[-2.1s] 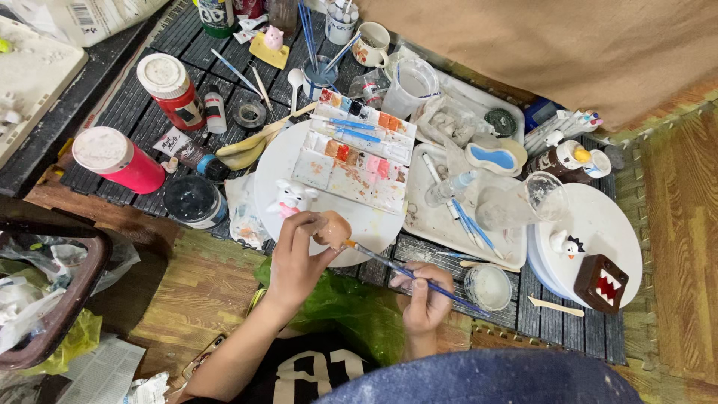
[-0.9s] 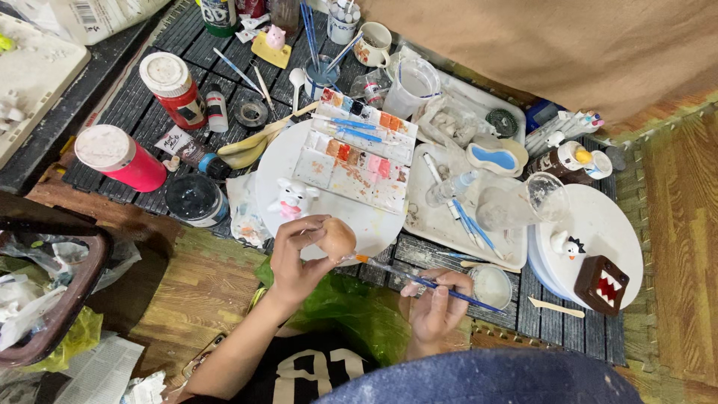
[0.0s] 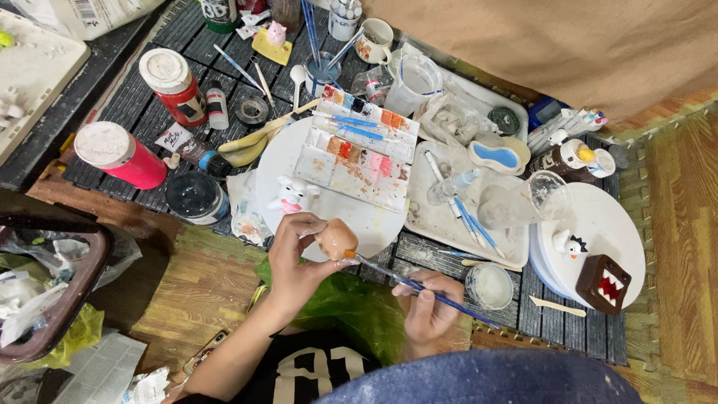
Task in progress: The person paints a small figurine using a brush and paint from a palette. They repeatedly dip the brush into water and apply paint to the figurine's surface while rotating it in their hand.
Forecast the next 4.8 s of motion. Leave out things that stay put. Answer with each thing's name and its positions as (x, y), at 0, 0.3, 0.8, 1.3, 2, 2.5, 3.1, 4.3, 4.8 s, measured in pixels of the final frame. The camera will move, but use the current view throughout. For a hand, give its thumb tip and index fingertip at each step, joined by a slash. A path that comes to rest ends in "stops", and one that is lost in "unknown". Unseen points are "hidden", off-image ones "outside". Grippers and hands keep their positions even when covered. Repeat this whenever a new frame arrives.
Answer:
round tan figurine: (337, 239) (335, 238) (324, 232) (320, 225) (310, 224) (266, 224) (253, 220) (237, 208) (222, 206)
dark blue flat paintbrush with orange bristles: (422, 290) (419, 294) (438, 284) (413, 281) (426, 275) (379, 243) (349, 219) stops
left hand: (350, 259)/(323, 224) (349, 256)/(321, 222) (313, 235)/(319, 214) (288, 219)/(337, 222) (278, 217)/(327, 221) (230, 229)/(279, 210) (221, 229)/(257, 206) (217, 205)/(236, 197) (194, 218)/(224, 195)
right hand: (427, 290)/(431, 281) (425, 297)/(430, 287) (445, 284)/(446, 278) (425, 286)/(426, 277) (428, 274)/(432, 273) (371, 253)/(376, 241) (362, 240)/(344, 216) (349, 88)/(342, 70) (363, 39)/(365, 44)

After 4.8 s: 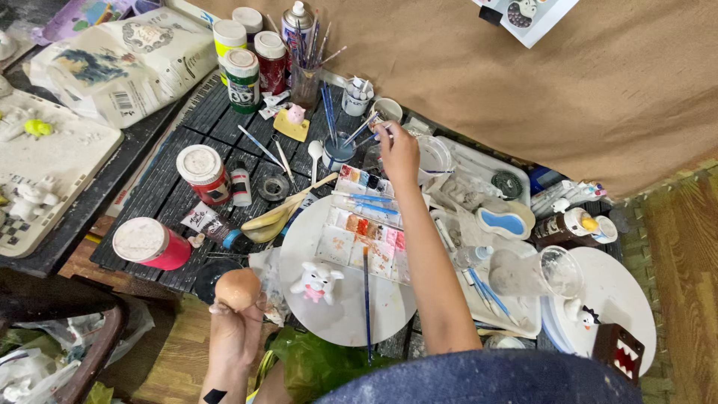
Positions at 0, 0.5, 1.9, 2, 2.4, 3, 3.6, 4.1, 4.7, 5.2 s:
round tan figurine: (238, 288) (216, 291) (248, 302) (248, 302) (249, 303) (266, 312) (310, 358) (324, 359) stops
thin blue detail paintbrush: (381, 134) (381, 161) (386, 210) (385, 212) (386, 216) (427, 306) (435, 359) outside outside outside
left hand: (211, 307)/(239, 274) (184, 310)/(216, 276) (219, 315)/(246, 287) (219, 315)/(245, 287) (222, 311)/(245, 286) (248, 316)/(263, 294) (330, 386)/(287, 345) (339, 370)/(298, 360) stops
right hand: (379, 127)/(380, 130) (375, 157)/(374, 157) (388, 209)/(392, 207) (383, 211)/(387, 209) (378, 216)/(380, 214) (403, 290)/(412, 289) (414, 356)/(412, 351) outside/(385, 399) outside/(384, 398) (373, 400)/(387, 393)

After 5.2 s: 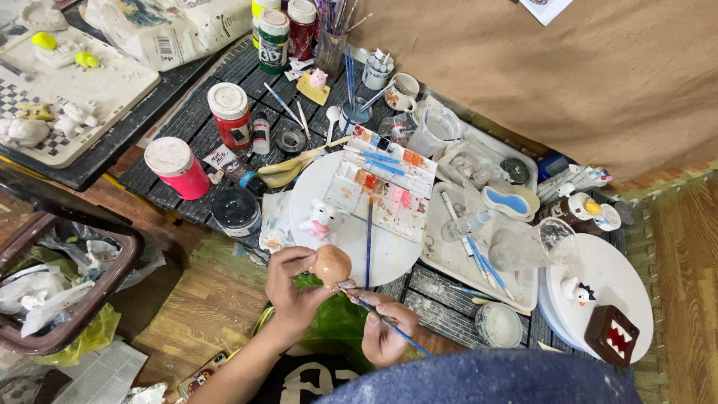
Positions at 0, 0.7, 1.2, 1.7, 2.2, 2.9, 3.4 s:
round tan figurine: (331, 265) (331, 265) (332, 265) (329, 262) (372, 245) (253, 205) (240, 199)
thin blue detail paintbrush: (385, 321) (384, 319) (383, 319) (407, 318) (523, 321) (403, 133) (397, 99)
left hand: (344, 280)/(310, 259) (343, 281)/(310, 259) (342, 280)/(311, 257) (344, 282)/(311, 254) (352, 238)/(373, 238) (229, 210)/(256, 194) (226, 195)/(243, 190)
right hand: (372, 313)/(385, 307) (372, 310)/(383, 304) (372, 309)/(382, 304) (402, 314)/(414, 308) (507, 293)/(516, 294) (390, 127)/(391, 126) (386, 100)/(404, 92)

